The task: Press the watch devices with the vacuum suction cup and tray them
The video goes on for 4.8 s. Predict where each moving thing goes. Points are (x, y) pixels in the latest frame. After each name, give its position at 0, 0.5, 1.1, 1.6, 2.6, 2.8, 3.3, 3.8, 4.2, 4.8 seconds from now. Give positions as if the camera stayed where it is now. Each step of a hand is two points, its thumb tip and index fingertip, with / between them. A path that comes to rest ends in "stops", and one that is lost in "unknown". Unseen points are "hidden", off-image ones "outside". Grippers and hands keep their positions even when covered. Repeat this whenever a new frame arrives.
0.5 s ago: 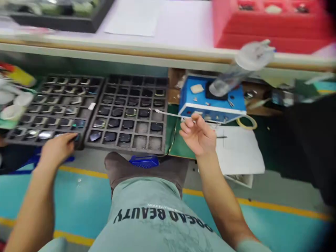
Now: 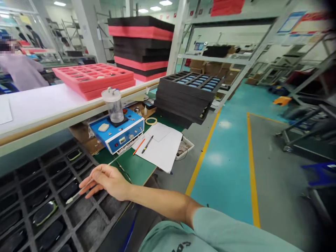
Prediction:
blue smartwatch body: hidden (70, 206) (79, 209) (76, 209) (78, 208) stops
clear suction tube with nozzle: (102, 170) (110, 170) (124, 176) (126, 179) (125, 178) (124, 178) (123, 178) (122, 178) (119, 176) (118, 177)
right hand: (90, 175)/(91, 178) (85, 180)/(89, 179) (92, 194)/(89, 195) (98, 192)/(94, 194) (97, 192)/(92, 194) (97, 192)/(93, 195) (97, 192)/(93, 194) (95, 191)/(92, 193) (93, 190)/(90, 192) (92, 189)/(88, 193)

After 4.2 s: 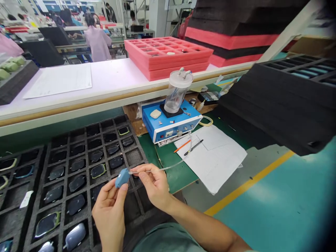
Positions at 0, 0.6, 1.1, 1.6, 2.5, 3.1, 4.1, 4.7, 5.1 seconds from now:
blue smartwatch body: (122, 178) (122, 178) (122, 178) (123, 178) (121, 189) (133, 193) (117, 190) (115, 191) (116, 194)
clear suction tube with nozzle: (163, 169) (163, 169) (163, 169) (164, 168) (155, 182) stops
small metal insert: (160, 122) (160, 122) (160, 122) (160, 122) (160, 122) (160, 122) (160, 122) (158, 125) (123, 191)
left hand: (126, 183)/(117, 179) (125, 183)/(116, 178) (126, 182)/(117, 178) (126, 183)/(117, 178) (126, 192)/(121, 186) (136, 198)/(132, 193) (120, 192)/(114, 183) (118, 193)/(113, 184) (119, 197)/(114, 189)
right hand: (140, 173)/(136, 172) (140, 173)/(135, 173) (139, 172)/(135, 173) (139, 172)/(136, 173) (131, 188)/(126, 186) (140, 192)/(137, 195) (159, 139)/(156, 141) (163, 124)/(160, 126) (126, 186)/(131, 186)

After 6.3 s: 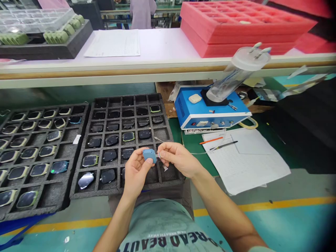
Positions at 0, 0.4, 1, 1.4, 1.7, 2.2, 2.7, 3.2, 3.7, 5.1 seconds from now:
blue smartwatch body: (150, 155) (149, 155) (148, 154) (148, 152) (147, 149) (151, 149) stops
clear suction tube with nozzle: (193, 153) (193, 153) (193, 153) (193, 153) (188, 140) (192, 147) (193, 146) (195, 146) (195, 146) (200, 144)
left hand: (153, 158)/(149, 150) (153, 158)/(149, 150) (152, 158)/(148, 149) (149, 154)/(147, 147) (147, 154)/(142, 145) (153, 157)/(148, 146) (154, 156)/(150, 145) stops
right hand: (158, 154)/(159, 156) (155, 153)/(157, 154) (151, 152)/(154, 148) (205, 148)/(201, 151) (193, 141)/(187, 143) (170, 145)/(165, 146) (171, 146)/(167, 147) (171, 146)/(166, 146) (171, 147)/(167, 147) (172, 144)/(166, 144)

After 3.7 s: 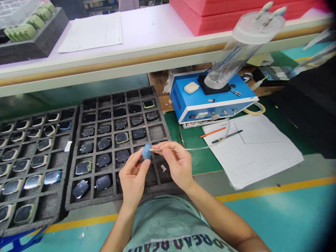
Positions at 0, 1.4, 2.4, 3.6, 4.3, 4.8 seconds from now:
blue smartwatch body: (146, 151) (146, 149) (147, 149) (132, 154) (132, 152) (138, 157)
clear suction tube with nozzle: (190, 149) (195, 145) (196, 144) (189, 150) (183, 148) (183, 148)
left hand: (149, 159)/(144, 148) (149, 157)/(142, 146) (150, 158)/(144, 147) (132, 157)/(138, 149) (129, 154)/(138, 145) (130, 156)/(142, 149)
right hand: (165, 149)/(160, 150) (165, 146)/(159, 146) (164, 146)/(159, 147) (213, 142)/(207, 142) (243, 129)/(239, 126) (213, 131)/(211, 132)

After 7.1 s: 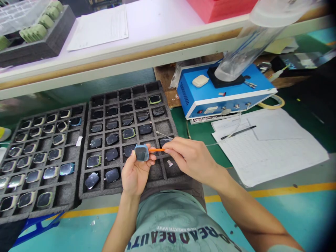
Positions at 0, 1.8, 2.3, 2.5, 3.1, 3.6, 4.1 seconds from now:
clear suction tube with nozzle: (168, 137) (168, 137) (168, 137) (168, 137) (189, 148) (202, 135) (193, 136)
orange stick tool: (163, 150) hidden (231, 130) stops
blue smartwatch body: (67, 169) (67, 169) (67, 169) (67, 169) (67, 169) (72, 177) (132, 152)

